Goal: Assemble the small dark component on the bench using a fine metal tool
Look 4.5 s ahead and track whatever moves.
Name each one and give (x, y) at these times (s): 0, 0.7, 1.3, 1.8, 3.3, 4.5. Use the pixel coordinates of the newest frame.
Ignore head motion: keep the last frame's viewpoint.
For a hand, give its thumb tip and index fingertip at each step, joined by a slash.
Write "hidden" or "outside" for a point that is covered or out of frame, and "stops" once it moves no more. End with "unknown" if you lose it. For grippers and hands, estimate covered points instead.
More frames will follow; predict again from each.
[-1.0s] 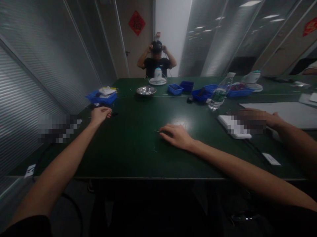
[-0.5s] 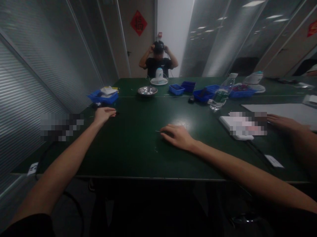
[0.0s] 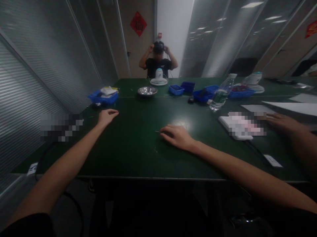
small dark component: (117, 114) (117, 114) (117, 114) hidden (151, 134) (152, 133)

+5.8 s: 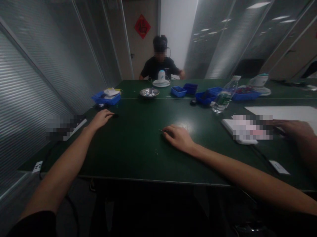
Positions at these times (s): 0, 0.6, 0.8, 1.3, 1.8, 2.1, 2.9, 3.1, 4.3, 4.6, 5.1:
small dark component: (115, 116) (116, 116) (116, 116) (116, 116) (117, 116) (117, 116) (118, 116) (117, 117) (153, 135) stops
left hand: (113, 116)/(114, 115) (114, 113)/(114, 112) (115, 113)/(115, 111) (115, 114)/(115, 113) (116, 116)/(116, 114) (116, 116)/(116, 115) (120, 118)/(119, 119) (120, 117)/(119, 118) (151, 136)/(154, 133) (152, 137)/(156, 134) (152, 136)/(156, 134)
right hand: (165, 134)/(163, 131) (165, 134)/(163, 131) (165, 134)/(163, 132) (165, 135)/(163, 132) (165, 135)/(163, 132) (165, 135)/(163, 132) (165, 135)/(163, 132) (165, 135)/(163, 132) (163, 139)/(159, 135) stops

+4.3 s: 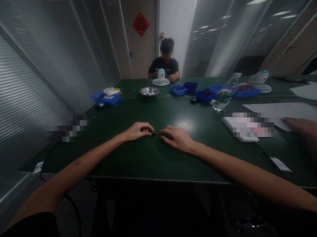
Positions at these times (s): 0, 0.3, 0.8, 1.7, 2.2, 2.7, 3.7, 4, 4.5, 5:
small dark component: (153, 134) (154, 135) (154, 135) (155, 135) (154, 136) (151, 135) (118, 116) stops
left hand: (152, 135)/(154, 132) (152, 136)/(156, 133) (152, 135)/(157, 133) (153, 135)/(157, 134) (153, 138)/(158, 126) (149, 137)/(153, 134) (114, 117)/(118, 114) (114, 117)/(114, 116) (117, 114)/(116, 112) (120, 116)/(120, 114)

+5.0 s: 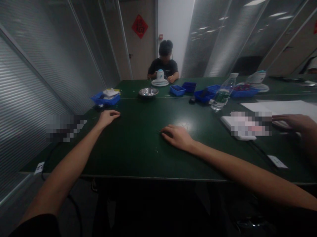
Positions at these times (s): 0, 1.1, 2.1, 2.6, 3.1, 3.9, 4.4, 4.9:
small dark component: (118, 117) (119, 116) (153, 133) (155, 134) (156, 135) (120, 116) stops
left hand: (120, 116)/(120, 114) (119, 116)/(118, 114) (150, 133)/(153, 133) (152, 135)/(157, 132) (154, 138)/(159, 132) (118, 119)/(116, 116) (117, 115)/(115, 114) (121, 115)/(121, 113)

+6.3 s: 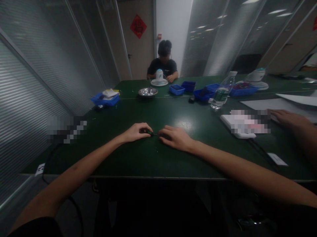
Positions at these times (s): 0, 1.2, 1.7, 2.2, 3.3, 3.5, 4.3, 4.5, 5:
small dark component: (152, 134) (155, 138) (153, 136) (132, 120) (118, 117) stops
fine metal tool: (157, 134) hidden (160, 128) stops
left hand: (151, 136)/(153, 133) (154, 139)/(159, 133) (152, 139)/(154, 135) (131, 122)/(133, 119) (116, 116)/(114, 114) (118, 116)/(117, 113) (120, 118)/(119, 115) (120, 117)/(119, 115) (120, 117)/(123, 115)
right hand: (162, 139)/(159, 135) (162, 141)/(157, 137) (164, 132)/(162, 129) stops

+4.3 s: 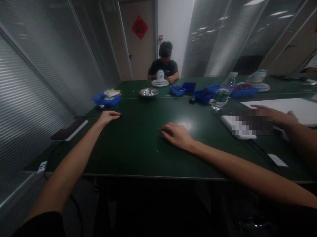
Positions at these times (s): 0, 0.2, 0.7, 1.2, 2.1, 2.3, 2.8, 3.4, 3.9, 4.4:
small dark component: (120, 117) (120, 116) (121, 116) (144, 125) (153, 133) (153, 133) (156, 136) (152, 132) (117, 117) (115, 116)
left hand: (120, 118)/(120, 114) (121, 117)/(120, 114) (121, 117)/(124, 115) (142, 125)/(145, 125) (152, 133)/(155, 128) (152, 133)/(154, 129) (155, 139)/(160, 132) (149, 133)/(154, 130) (117, 118)/(118, 115) (111, 117)/(111, 114)

